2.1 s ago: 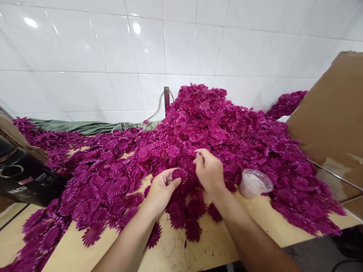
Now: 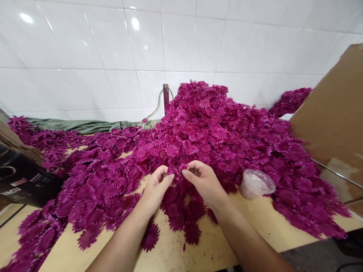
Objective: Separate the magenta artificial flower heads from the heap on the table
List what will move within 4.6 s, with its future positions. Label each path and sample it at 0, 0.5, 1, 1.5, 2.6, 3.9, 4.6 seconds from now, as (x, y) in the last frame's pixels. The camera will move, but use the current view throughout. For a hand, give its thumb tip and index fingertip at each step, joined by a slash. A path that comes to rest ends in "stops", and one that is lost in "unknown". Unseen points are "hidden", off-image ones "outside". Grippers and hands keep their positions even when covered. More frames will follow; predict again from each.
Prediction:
stack of magenta flower heads: (177, 174) (176, 175) (178, 174) (175, 176) (170, 174) stops
left hand: (176, 175)/(171, 177) (183, 177)/(180, 175) (179, 173)/(174, 181) (175, 170)/(170, 181) (176, 169)/(175, 173) (181, 173)/(180, 173) (170, 163)/(169, 184)
right hand: (181, 172)/(185, 172) (179, 175)/(182, 169) (179, 178)/(180, 175) (187, 162)/(188, 166) (169, 174)/(169, 163) (185, 157)/(184, 160) (168, 179)/(165, 174)

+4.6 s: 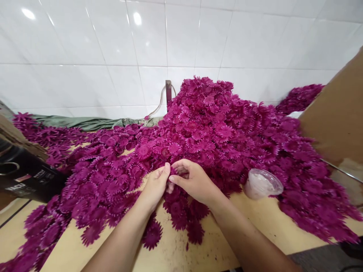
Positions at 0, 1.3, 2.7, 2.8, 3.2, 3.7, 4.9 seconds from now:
left hand: (173, 162)/(172, 182) (177, 170)/(179, 171) (175, 166)/(171, 176) (178, 167)/(174, 177) (178, 169)/(176, 168) (173, 163)/(171, 176) (179, 168)/(172, 177)
right hand: (171, 178)/(168, 172) (197, 149)/(197, 149) (173, 162)/(171, 163) (173, 166)/(173, 166) (198, 143)/(204, 147) (167, 173)/(168, 171) (180, 163)/(177, 167)

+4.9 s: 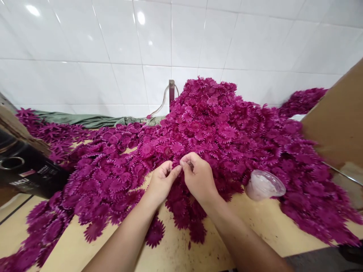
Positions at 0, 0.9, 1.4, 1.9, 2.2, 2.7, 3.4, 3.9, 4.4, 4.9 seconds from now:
stack of magenta flower heads: (177, 166) (175, 170) (173, 164) (185, 168) (178, 175) (191, 174) (185, 181) (187, 175) (182, 179) (187, 177)
left hand: (183, 167)/(175, 176) (177, 164)/(170, 180) (176, 164)/(175, 159) (184, 169)/(184, 166) (178, 165)/(176, 170) (169, 161)/(167, 155) (160, 157)/(158, 161) (188, 177)/(190, 171) (168, 161)/(165, 163) (189, 176)/(191, 174)
right hand: (183, 162)/(181, 166) (174, 173)/(178, 169) (192, 160)/(198, 153) (179, 170)/(187, 174) (173, 182)/(175, 178) (185, 169)/(197, 182) (182, 179)/(183, 182) (189, 168)/(197, 183) (181, 179)/(181, 183) (187, 168)/(192, 183)

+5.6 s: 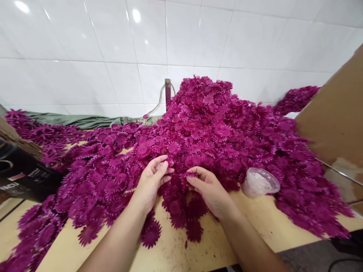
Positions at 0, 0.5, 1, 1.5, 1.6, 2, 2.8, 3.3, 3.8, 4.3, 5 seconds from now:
stack of magenta flower heads: (189, 177) (181, 176) hidden hidden hidden hidden hidden hidden hidden hidden hidden
thick stack of magenta flower heads: hidden hidden hidden hidden hidden hidden hidden (197, 171) (181, 174) (184, 171) (184, 174)
magenta flower head: hidden hidden hidden (194, 225) (194, 225) (194, 225) (198, 198) (195, 206) stops
left hand: (172, 162)/(169, 158) (183, 172)/(183, 173) (162, 164)/(165, 159) (175, 171)/(179, 170) (189, 191)/(190, 191) (177, 187)/(183, 192) (171, 165)/(173, 162) (163, 165)/(168, 154) (181, 182)/(189, 160) (178, 178)/(186, 161) (188, 176)/(179, 186)
right hand: (185, 176)/(187, 177) (181, 167)/(191, 183) (166, 212)/(166, 190) (201, 165)/(200, 153) (207, 165)/(206, 150) (216, 189)/(205, 167) (194, 189)/(193, 179) (201, 171)/(196, 165) (181, 172)/(179, 173) (189, 171)/(181, 166) (189, 164)/(191, 176)

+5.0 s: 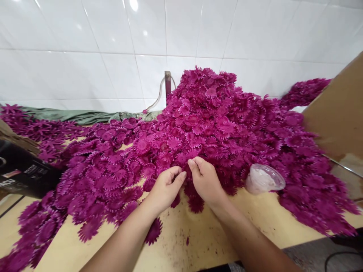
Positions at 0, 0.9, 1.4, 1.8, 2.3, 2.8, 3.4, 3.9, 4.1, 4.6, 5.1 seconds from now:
thick stack of magenta flower heads: (185, 171) (182, 171) (191, 191) (272, 175) (269, 172) (189, 175) (180, 173) (182, 174) (176, 179) (177, 182) (176, 184)
left hand: (190, 173)/(180, 184) (186, 174)/(185, 164) (154, 156)/(153, 153) (175, 169)/(180, 169) (175, 169)/(181, 168) (195, 182)/(195, 174) (181, 167)/(177, 175) (189, 176)/(184, 178) (184, 177)/(180, 178) (179, 172)/(172, 187) (183, 183)/(177, 191)
right hand: (190, 160)/(192, 173) (188, 158)/(188, 172) (187, 189)/(181, 185) (266, 170)/(262, 174) (265, 168)/(260, 171) (194, 163)/(193, 170) (181, 176)/(177, 163) (186, 162)/(192, 172) (197, 147)/(193, 149) (170, 190)/(167, 173) (182, 172)/(176, 176)

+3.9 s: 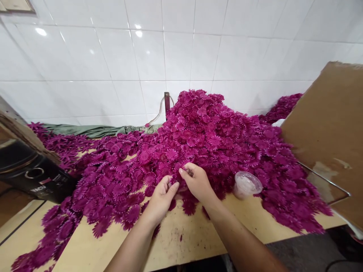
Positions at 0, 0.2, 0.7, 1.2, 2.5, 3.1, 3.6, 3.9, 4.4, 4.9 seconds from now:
thick stack of magenta flower heads: (176, 180) (172, 184) (172, 187) (172, 189) (169, 189) (169, 188) (168, 192) (167, 189) (157, 195) (169, 187)
left hand: (182, 181)/(178, 183) (178, 182)/(175, 183) (173, 178)/(168, 191) (177, 187)/(173, 195) (167, 182)/(164, 195) (169, 185)/(166, 195) (168, 189)/(168, 196) (172, 185)/(172, 187) (164, 194)/(162, 191) (178, 187)/(176, 179)
right hand: (180, 170)/(184, 179) (189, 158)/(187, 160) (167, 193)/(165, 180) (177, 179)/(173, 183) (166, 188)/(164, 187) (173, 174)/(173, 186) (171, 181)/(170, 182) (169, 184)/(165, 183) (188, 161)/(189, 158) (175, 176)/(180, 188)

